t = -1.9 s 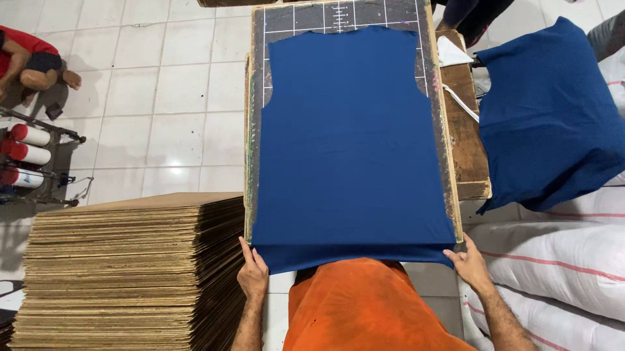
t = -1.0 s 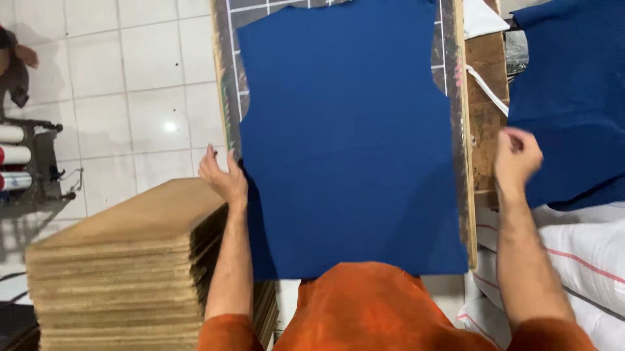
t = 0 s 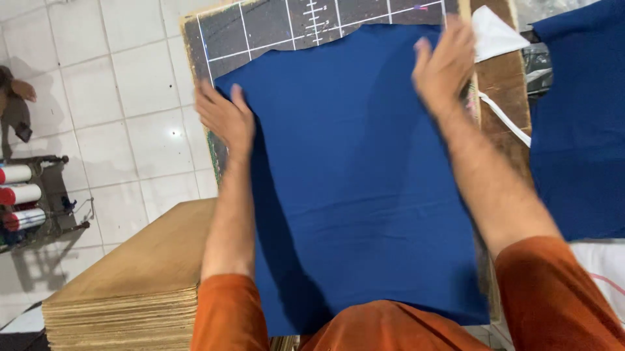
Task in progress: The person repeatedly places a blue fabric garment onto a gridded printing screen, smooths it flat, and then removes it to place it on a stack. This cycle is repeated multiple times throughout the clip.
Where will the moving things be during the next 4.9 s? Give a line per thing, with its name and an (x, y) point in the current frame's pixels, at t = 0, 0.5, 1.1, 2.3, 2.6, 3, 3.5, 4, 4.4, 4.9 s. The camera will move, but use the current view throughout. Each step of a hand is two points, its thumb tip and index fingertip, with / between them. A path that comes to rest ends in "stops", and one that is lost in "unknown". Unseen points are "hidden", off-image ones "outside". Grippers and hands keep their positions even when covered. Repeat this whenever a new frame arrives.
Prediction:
black gridded board: (142, 253) (142, 253) (142, 253) (142, 253) (142, 253) (142, 253) (142, 253) (142, 251) (145, 235) (127, 222)
left hand: (239, 91)/(213, 86) (380, 285)/(363, 250) (401, 336)/(405, 312) outside/(466, 346) outside/(372, 348) outside outside outside outside outside
right hand: (416, 47)/(442, 24) (418, 236)/(457, 213) (449, 315)/(489, 299) (553, 245)/(546, 239) (512, 256)/(506, 248) (313, 336)/(305, 338) (182, 301)/(184, 295) (152, 288)/(155, 274) (154, 268)/(144, 257) (109, 256)/(106, 243)

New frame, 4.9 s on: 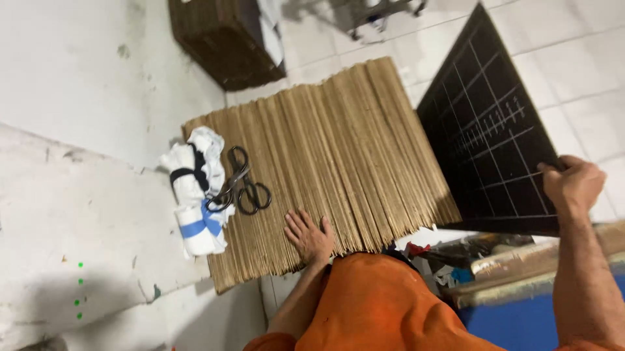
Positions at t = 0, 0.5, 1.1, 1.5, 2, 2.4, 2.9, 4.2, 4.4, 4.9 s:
black gridded board: (488, 137) outside (557, 272) outside outside outside outside outside stops
left hand: (325, 217)/(300, 208) (385, 226)/(410, 227) (395, 237)/(380, 247) (502, 282)/(477, 280) (493, 292)/(495, 274) (518, 275)/(496, 262) (529, 283)/(496, 276) outside outside outside
right hand: (540, 164)/(555, 161) outside outside outside outside outside outside outside outside outside

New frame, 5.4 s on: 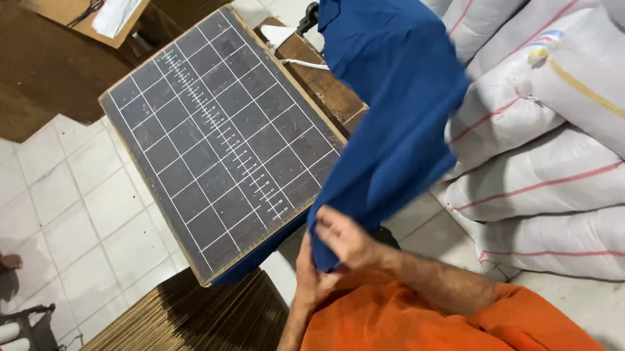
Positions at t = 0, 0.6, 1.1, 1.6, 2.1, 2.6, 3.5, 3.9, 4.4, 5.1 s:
blue fabric shirt panel: (400, 132) (325, 252) (268, 176) (171, 51) (184, 73) (170, 47) (208, 110) (218, 129) (224, 143) (231, 153)
left hand: (347, 263)/(311, 222) (265, 284)/(260, 271) (18, 305)/(7, 284) outside (123, 162)/(128, 141) (48, 105)/(57, 98) (192, 237)/(183, 228) (196, 260)/(192, 250) (201, 276)/(200, 265) (209, 291)/(193, 287)
right hand: (319, 222)/(314, 217) (367, 226)/(357, 221) (428, 13)/(437, 38) outside (269, 32)/(271, 31) outside/(271, 15) (335, 133)/(322, 123) (344, 151)/(330, 142) (352, 165)/(337, 155) (363, 181)/(370, 159)

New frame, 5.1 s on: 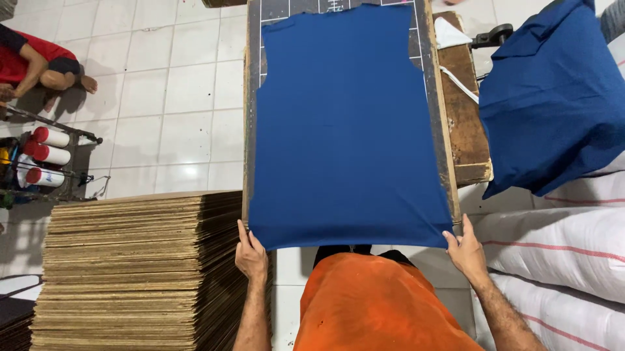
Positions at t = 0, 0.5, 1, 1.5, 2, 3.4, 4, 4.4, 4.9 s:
blue fabric shirt panel: (344, 129) (345, 135) (345, 136) (342, 123) (342, 123) (355, 115) (344, 120) stops
left hand: (248, 233)/(238, 221) (251, 238)/(239, 227) (253, 239)/(239, 228) (278, 208)/(263, 198) (311, 197)/(294, 179) (270, 33)/(267, 34) (319, 54)/(304, 37) (356, 131)/(343, 109) (390, 194)/(393, 174)
right hand: (445, 233)/(465, 217) (442, 238)/(457, 225) (439, 235)/(451, 231) (471, 206)/(486, 196) (427, 177)/(435, 168) (414, 22)/(421, 21) (375, 49)/(392, 26) (383, 117)/(408, 97) (394, 153)/(416, 131)

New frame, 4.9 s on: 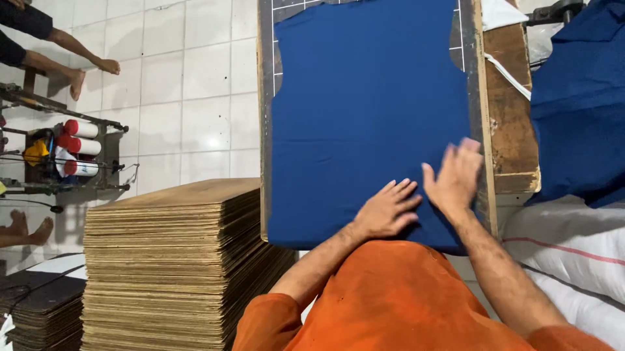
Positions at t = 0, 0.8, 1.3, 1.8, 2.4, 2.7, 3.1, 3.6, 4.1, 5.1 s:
blue fabric shirt panel: (371, 122) (371, 122) (370, 126) (363, 118) (357, 124) (355, 125) (351, 128) (364, 122) stops
left hand: (414, 212)/(419, 190) (341, 117)/(320, 96) (437, 90)/(437, 65) (456, 103)/(470, 82) (461, 166)/(472, 144) (463, 188)/(476, 167) (463, 217)/(481, 200) (459, 266)/(482, 258) (309, 208)/(290, 188) (182, 302)/(163, 308)
right hand: (421, 165)/(448, 142) (432, 84)/(466, 63) (466, 79)/(475, 79) (464, 107)/(498, 89) (471, 171)/(504, 150) (473, 193)/(500, 177) (468, 220)/(500, 204) (497, 262)/(516, 247) (487, 222)/(492, 212) (191, 203)/(194, 198)

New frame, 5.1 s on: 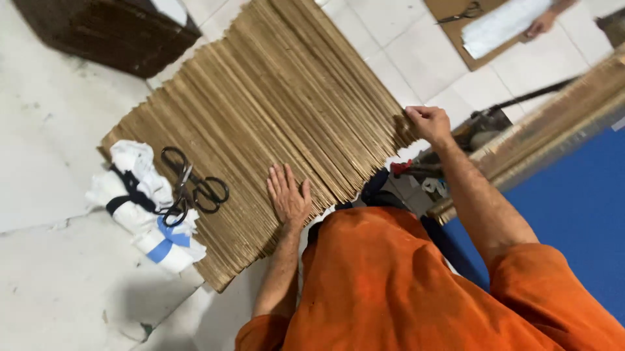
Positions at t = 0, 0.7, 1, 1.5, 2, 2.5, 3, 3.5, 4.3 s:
black gridded board with yellow dots: (359, 59) (369, 59) (383, 48) (500, 20) (429, 75) (565, 163) (599, 190) (585, 199) (581, 207)
left hand: (308, 180)/(287, 165) (307, 179)/(283, 162) (305, 179)/(282, 162) (313, 178)/(295, 175) (263, 179)/(270, 191) (425, 175)/(415, 182) (488, 182)/(475, 173) (482, 191)/(478, 175) (498, 182)/(474, 178)
right hand: (406, 111)/(407, 108) (410, 98)/(403, 68) (411, 71)/(413, 66) (583, 129)/(595, 127) outside/(608, 319) (585, 350)/outside outside outside outside

